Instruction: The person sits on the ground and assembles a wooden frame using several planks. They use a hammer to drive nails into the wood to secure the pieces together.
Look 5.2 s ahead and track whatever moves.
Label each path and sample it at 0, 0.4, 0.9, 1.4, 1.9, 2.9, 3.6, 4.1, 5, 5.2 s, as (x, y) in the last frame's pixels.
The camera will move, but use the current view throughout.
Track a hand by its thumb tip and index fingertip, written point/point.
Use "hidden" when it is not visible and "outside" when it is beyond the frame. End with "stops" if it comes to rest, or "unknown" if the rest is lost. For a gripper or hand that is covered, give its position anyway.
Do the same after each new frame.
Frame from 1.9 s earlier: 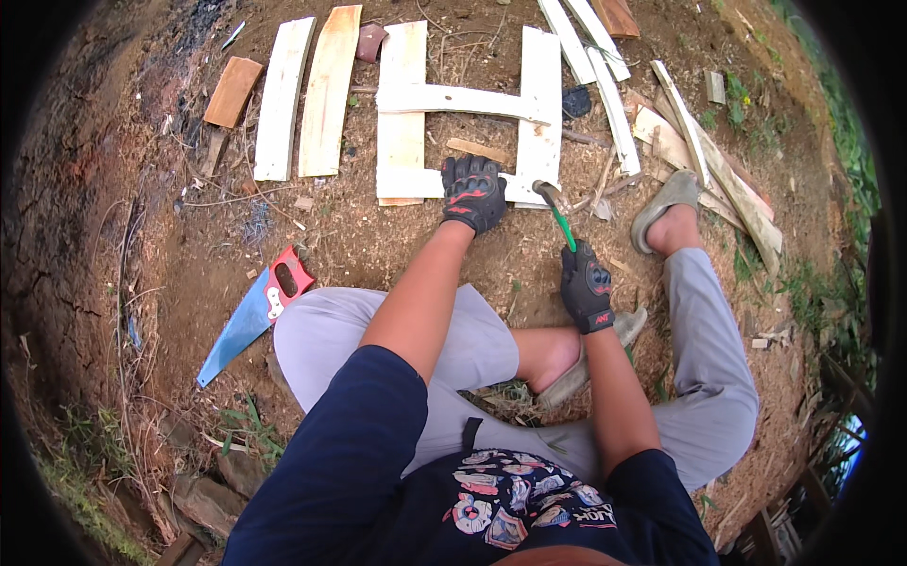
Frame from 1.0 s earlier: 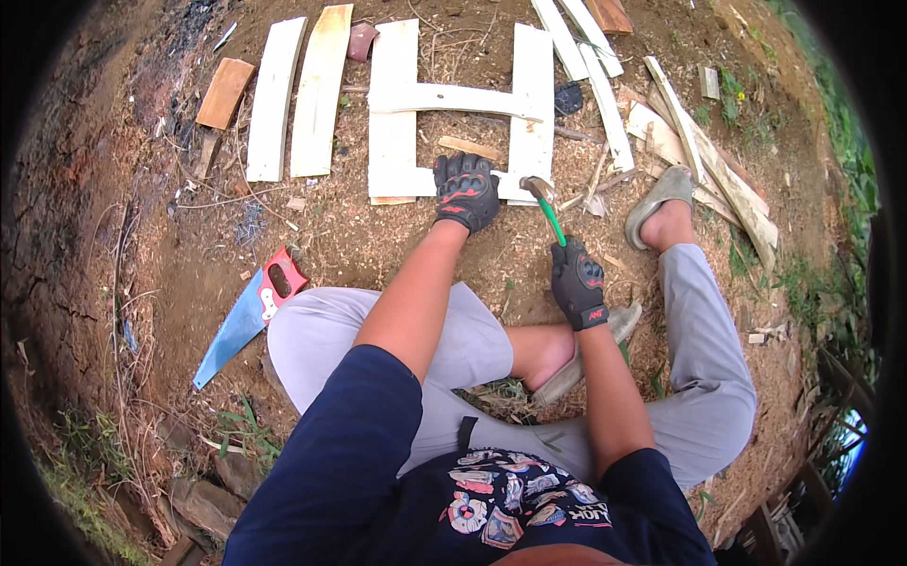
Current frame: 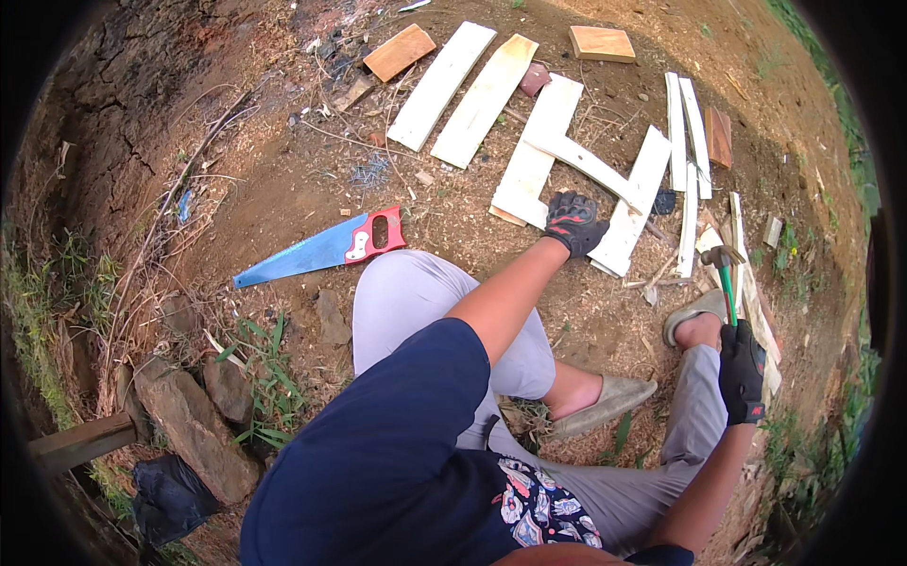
claw hammer with green handle: (727, 287) (747, 352) (742, 343) (740, 348) (739, 344) (729, 355) (648, 339) stops
left hand: (605, 224)/(589, 206) (397, 139)/(405, 132) (370, 163)/(367, 160) (376, 158)/(370, 155) (373, 155)/(366, 155) (623, 250)/(614, 244) (609, 206)/(603, 200) (624, 250)/(619, 244) (618, 226)/(612, 218) (619, 227)/(613, 220)
right hand: (726, 333)/(732, 330) (750, 384)/(746, 397) (748, 379)/(744, 390) (746, 382)/(742, 392) (745, 379)/(742, 391) (731, 391)/(726, 401) (637, 365)/(626, 377) stops

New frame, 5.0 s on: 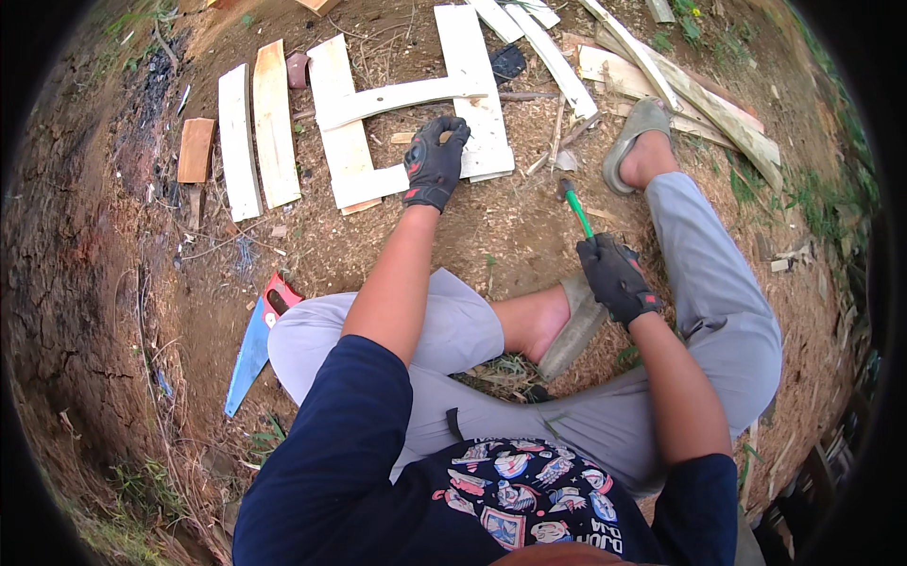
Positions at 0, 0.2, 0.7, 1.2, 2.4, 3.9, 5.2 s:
claw hammer with green handle: (577, 209) (578, 210) (576, 209) (576, 209) (519, 58) (666, 170) (542, 165)
left hand: (464, 130)/(457, 127) (468, 130)/(460, 127) (397, 121)/(395, 122) (469, 137)/(465, 133) (451, 148)/(447, 147) (495, 158)/(492, 153) (508, 164)/(500, 159)
right hand: (588, 244)/(589, 258) (583, 246)/(592, 259) (585, 246)/(589, 257) (584, 246)/(588, 259) (520, 83)/(517, 98) (670, 220)/(658, 229) (558, 210)/(564, 203)

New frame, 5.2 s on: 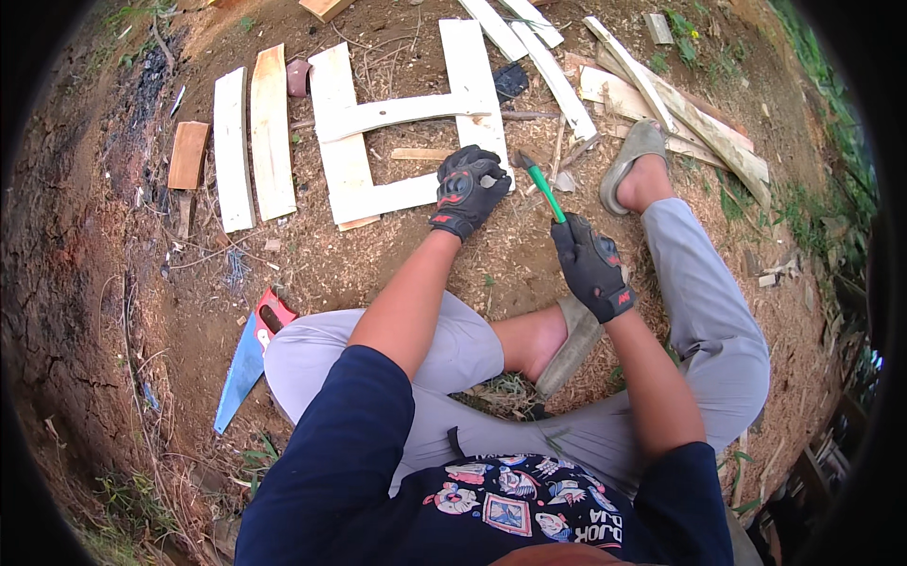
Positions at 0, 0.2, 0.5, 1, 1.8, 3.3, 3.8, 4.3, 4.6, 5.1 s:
claw hammer with green handle: (543, 187) (534, 192) (533, 199) (534, 203) (540, 203) (545, 205) (547, 198) (557, 202) (544, 199) (559, 201)
left hand: (507, 183)/(499, 179) (506, 182)/(498, 180) (508, 184)/(498, 183) (507, 187)/(499, 186) (506, 187)/(499, 186) (471, 166)/(442, 148) unknown
right hand: (558, 232)/(563, 225) (554, 232)/(559, 229) (554, 241)/(556, 232) (554, 245)/(557, 242) (565, 236)/(570, 229) (562, 226)/(574, 226) stops

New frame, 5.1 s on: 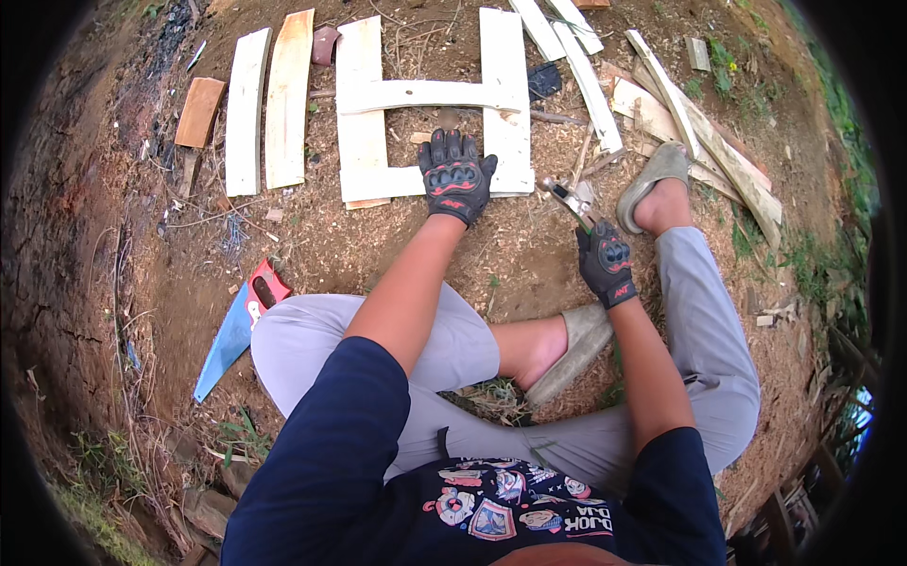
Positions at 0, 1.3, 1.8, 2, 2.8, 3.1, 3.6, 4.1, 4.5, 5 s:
claw hammer with green handle: (575, 209) (587, 198) (571, 197) (560, 205) (553, 206) (554, 205) (592, 195) (561, 192) (579, 184) (550, 200)
right hand: (579, 234)/(585, 231) (581, 229)/(586, 227) (577, 229)/(583, 230) (577, 233)/(584, 232) (568, 237)/(575, 239) (566, 243)/(572, 241) (576, 226)/(583, 226) (570, 231)/(577, 229) (575, 227)/(583, 226) (560, 236)/(570, 237)

